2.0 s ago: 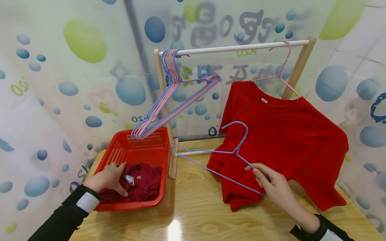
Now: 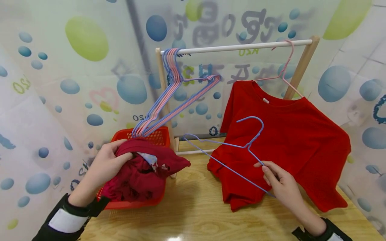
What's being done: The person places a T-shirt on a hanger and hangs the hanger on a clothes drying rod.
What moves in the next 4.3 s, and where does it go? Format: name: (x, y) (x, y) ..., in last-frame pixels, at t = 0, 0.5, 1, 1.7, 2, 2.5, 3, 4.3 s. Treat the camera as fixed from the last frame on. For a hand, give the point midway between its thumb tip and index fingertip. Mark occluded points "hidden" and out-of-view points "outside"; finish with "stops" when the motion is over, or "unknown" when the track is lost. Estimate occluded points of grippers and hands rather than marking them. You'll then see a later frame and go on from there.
blue wire clothes hanger: (247, 147) (254, 144) (258, 145) (257, 147) (257, 147) (256, 148) (256, 149) (261, 146)
maroon printed T-shirt: (144, 169) (165, 154) (198, 163) (200, 187) (202, 188) (208, 194) stops
left hand: (140, 149) (152, 131) (182, 137) (200, 167) (201, 165) (207, 175) (204, 178) (200, 172)
right hand: (264, 167) (270, 165) (273, 165) (272, 167) (272, 168) (272, 169) (272, 169) (276, 168)

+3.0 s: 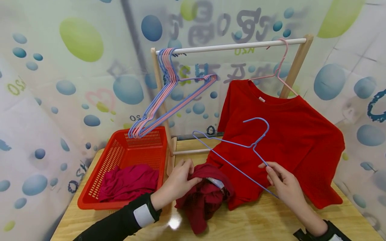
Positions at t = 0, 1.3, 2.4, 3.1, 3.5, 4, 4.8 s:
blue wire clothes hanger: (252, 147) (257, 145) (258, 145) (276, 152) (281, 156) (278, 159) (269, 163)
maroon printed T-shirt: (204, 194) (205, 193) (192, 187) stops
left hand: (201, 177) (196, 171) (185, 147) (183, 153) (185, 149) (185, 149) (190, 155)
right hand: (268, 168) (272, 166) (273, 166) (290, 172) (295, 176) (293, 178) (285, 181)

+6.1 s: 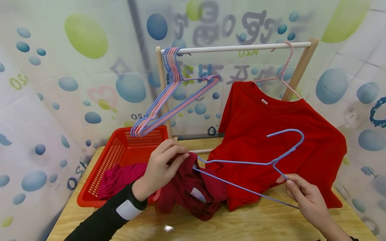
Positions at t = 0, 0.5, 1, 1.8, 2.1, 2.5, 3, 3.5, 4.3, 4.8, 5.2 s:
blue wire clothes hanger: (273, 164) (267, 164) (266, 163) (260, 161) (259, 161) (257, 160) (254, 161) (251, 161) (247, 161) (244, 160) (241, 160)
left hand: (194, 155) (197, 159) (200, 163) (205, 167) (205, 166) (204, 167) (204, 168) (204, 168) (205, 168) stops
right hand: (288, 182) (284, 182) (282, 181) (279, 179) (278, 178) (276, 177) (275, 177) (273, 177) (269, 176) (267, 176) (265, 175)

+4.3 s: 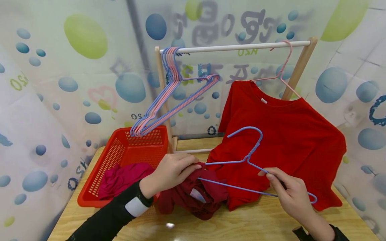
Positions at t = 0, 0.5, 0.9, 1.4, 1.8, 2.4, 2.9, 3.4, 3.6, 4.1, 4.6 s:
blue wire clothes hanger: (247, 161) (243, 160) (241, 159) (238, 160) (238, 160) (233, 160) (230, 161) (228, 160) (227, 160) (224, 159) (216, 150)
left hand: (205, 167) (206, 167) (207, 167) (209, 167) (211, 167) (213, 166) (216, 167) (217, 166) (218, 165) (218, 164) (212, 156)
right hand: (269, 176) (267, 175) (265, 174) (262, 175) (261, 175) (257, 173) (254, 173) (254, 171) (252, 172) (251, 168) (238, 196)

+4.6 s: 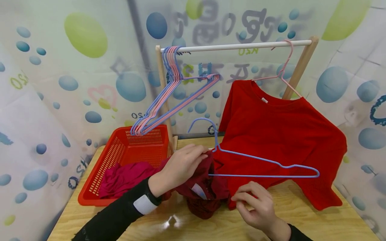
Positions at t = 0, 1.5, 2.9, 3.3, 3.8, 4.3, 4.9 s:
blue wire clothes hanger: (217, 149) (195, 131) (191, 139) (199, 146) (202, 149) (203, 150) (205, 151)
maroon printed T-shirt: (198, 186) (207, 178) (228, 173) (232, 175) (232, 178) (230, 181) (226, 184)
left hand: (213, 156) (193, 142) (192, 152) (196, 156) (201, 158) stops
right hand: (239, 195) (252, 160) (303, 139) (302, 138) (291, 144) (283, 149) (272, 155)

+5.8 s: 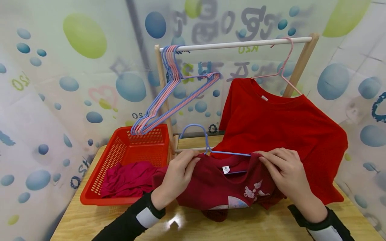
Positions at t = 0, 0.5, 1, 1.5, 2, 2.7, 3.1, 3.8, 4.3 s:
blue wire clothes hanger: (208, 151) (212, 150) (214, 151) (216, 151) (219, 152) (225, 151) (230, 150) (241, 146) (246, 143)
left hand: (205, 157) (208, 158) (210, 158) (212, 159) (214, 159) (218, 157) (218, 157) (178, 162) (175, 165)
right hand: (263, 156) (257, 157) (251, 156) (244, 156) (239, 157) (244, 154) (248, 153) (257, 151) (261, 149)

